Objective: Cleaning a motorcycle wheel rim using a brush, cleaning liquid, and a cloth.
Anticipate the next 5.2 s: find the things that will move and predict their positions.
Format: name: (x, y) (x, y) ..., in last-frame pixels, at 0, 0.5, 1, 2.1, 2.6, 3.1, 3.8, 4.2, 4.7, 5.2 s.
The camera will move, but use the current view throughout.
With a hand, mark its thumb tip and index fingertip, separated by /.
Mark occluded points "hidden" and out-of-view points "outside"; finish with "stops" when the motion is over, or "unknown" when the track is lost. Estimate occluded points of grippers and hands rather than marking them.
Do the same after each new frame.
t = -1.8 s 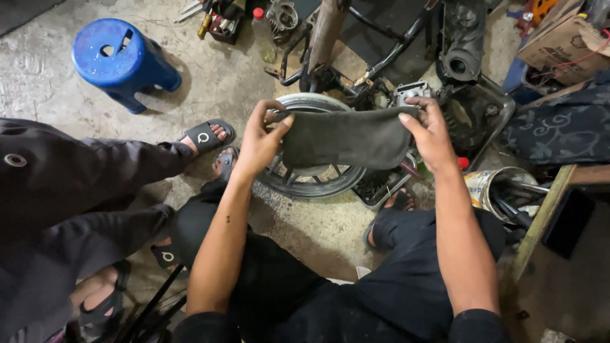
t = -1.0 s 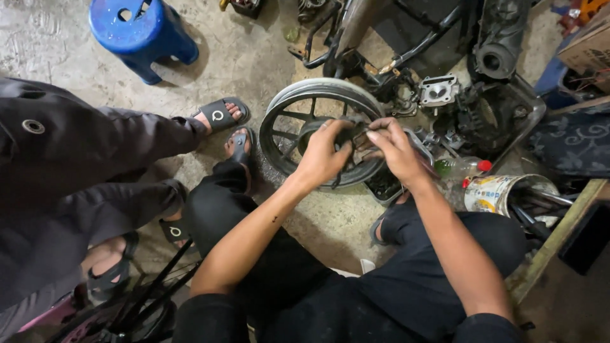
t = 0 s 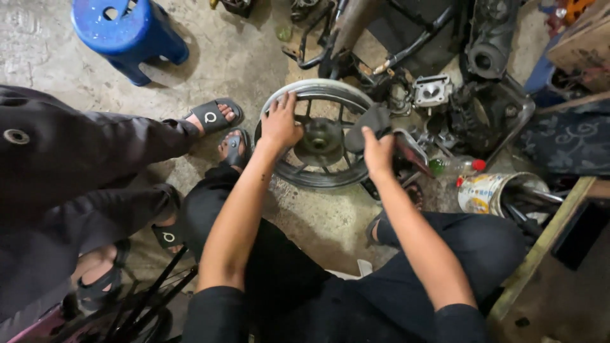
dark grey cloth: (370, 127) (336, 105) (356, 110) (369, 122) (370, 126) (375, 147) (356, 118) (370, 158) (359, 121) (368, 160)
right hand: (363, 129)/(374, 123) (338, 130)/(332, 109) (347, 144)/(347, 117) (360, 144)/(365, 124) (358, 138)/(368, 122) (365, 158)/(378, 141) (348, 139)/(353, 116) (364, 168)/(379, 154) (349, 147)/(355, 121) (364, 162)/(376, 153)

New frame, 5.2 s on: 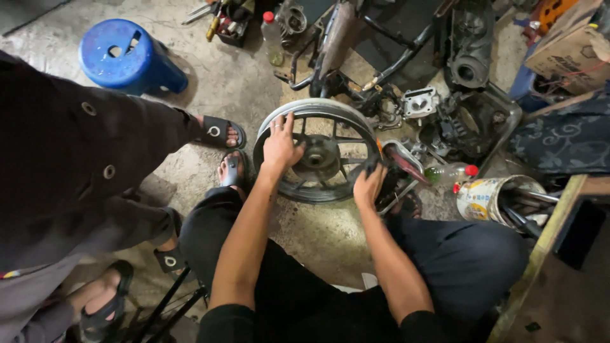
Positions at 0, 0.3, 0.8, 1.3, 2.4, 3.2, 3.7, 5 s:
dark grey cloth: (366, 170) (357, 133) (372, 174) (354, 132) (362, 161) (326, 142) (322, 139) (325, 147)
right hand: (363, 171)/(374, 162) (348, 151)/(357, 131) (370, 179)/(382, 171) (347, 149)/(354, 129) (354, 179)/(360, 159) (314, 170)/(314, 148) (300, 146)/(310, 142) (309, 162)/(312, 146)

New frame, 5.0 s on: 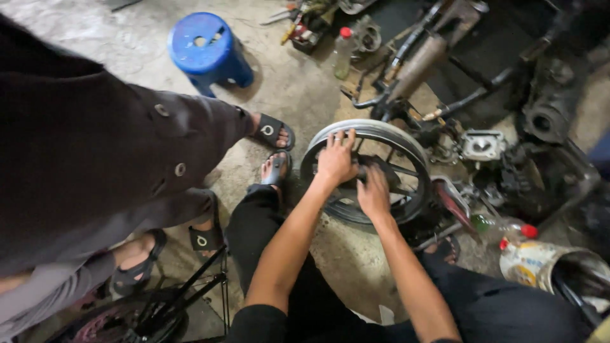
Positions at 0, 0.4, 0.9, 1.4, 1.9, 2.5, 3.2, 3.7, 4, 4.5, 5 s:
dark grey cloth: (377, 170) (389, 189) (371, 168) (388, 188) (375, 171) (385, 182) (392, 182) (397, 163) (399, 162) (404, 179) (398, 161)
right hand: (358, 181)/(365, 166) (384, 189)/(387, 188) (360, 173)/(369, 162) (382, 184)/(390, 183) (363, 174)/(373, 164) (377, 177)/(381, 177) (393, 176)/(390, 181) (382, 172)/(388, 162) (383, 171)/(390, 165) (405, 177)/(407, 181) (390, 168)/(408, 159)

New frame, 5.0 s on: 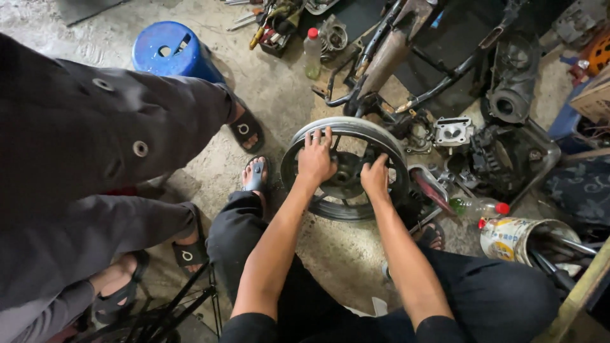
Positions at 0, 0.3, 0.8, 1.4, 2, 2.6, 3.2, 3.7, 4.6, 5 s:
dark grey cloth: (375, 157) (374, 156) (373, 158) (372, 174) (365, 174) (339, 153) (344, 154) (366, 150) (377, 172) (371, 153)
left hand: (335, 162)/(328, 129) (335, 162)/(328, 129) (334, 161)/(326, 127) (329, 159)/(327, 126) (323, 156)/(326, 127) (321, 158)/(329, 128) (324, 157)/(330, 129) stops
right hand: (368, 165)/(384, 154) (364, 160)/(382, 154) (368, 169)/(377, 155) (358, 176)/(367, 176) (357, 172)/(364, 170) (328, 169)/(334, 166) (332, 172)/(335, 160) (359, 161)/(364, 145) (384, 165)/(384, 167) (361, 157)/(372, 147)

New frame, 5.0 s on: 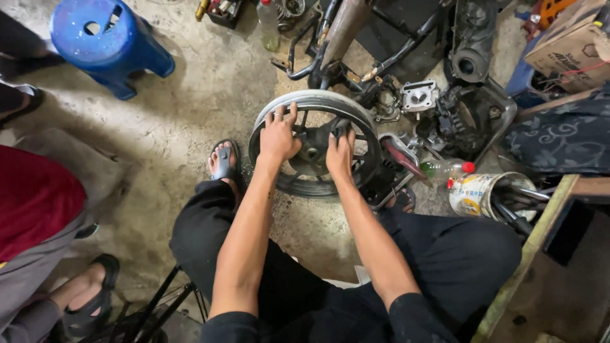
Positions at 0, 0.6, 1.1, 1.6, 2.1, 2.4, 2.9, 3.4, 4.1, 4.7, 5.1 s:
dark grey cloth: (339, 129) (339, 134) (346, 139) (337, 128) (365, 162) (353, 139) (354, 145) (359, 152) (356, 143) (332, 136) (314, 129)
right hand: (330, 134)/(340, 122) (334, 135)/(345, 123) (346, 144)/(357, 134) (334, 135)/(342, 120) (368, 163)/(373, 159) (347, 148)/(355, 135) (353, 156)/(359, 138) (365, 147)/(376, 151) (350, 146)/(360, 138) (324, 140)/(332, 130) (306, 142)/(305, 127)

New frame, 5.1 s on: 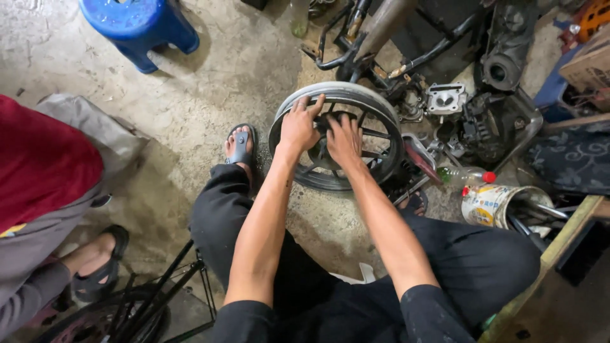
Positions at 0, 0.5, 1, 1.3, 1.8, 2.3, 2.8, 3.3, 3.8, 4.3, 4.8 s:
dark grey cloth: (337, 120) (328, 120) (324, 116) (344, 137) (347, 138) (357, 153) (359, 142) (346, 136) (362, 143) (368, 149) (374, 170)
left hand: (314, 129)/(322, 96) (312, 123)/(313, 92) (310, 123)/(314, 98) (308, 129)/(315, 99) (305, 128)/(313, 97) (314, 129)/(311, 95) (327, 132)/(320, 91) (326, 131)/(321, 93) (326, 131)/(320, 92) (326, 135)/(322, 93) (328, 131)/(320, 91)
right hand: (328, 132)/(329, 117) (319, 135)/(323, 119) (314, 133)/(316, 124) (346, 140)/(347, 134) (344, 143)/(345, 132) (360, 144)/(365, 140) (351, 141)/(357, 138) (335, 137)/(339, 132) (356, 148)/(361, 143) (363, 151)/(368, 149) (379, 160)/(386, 160)

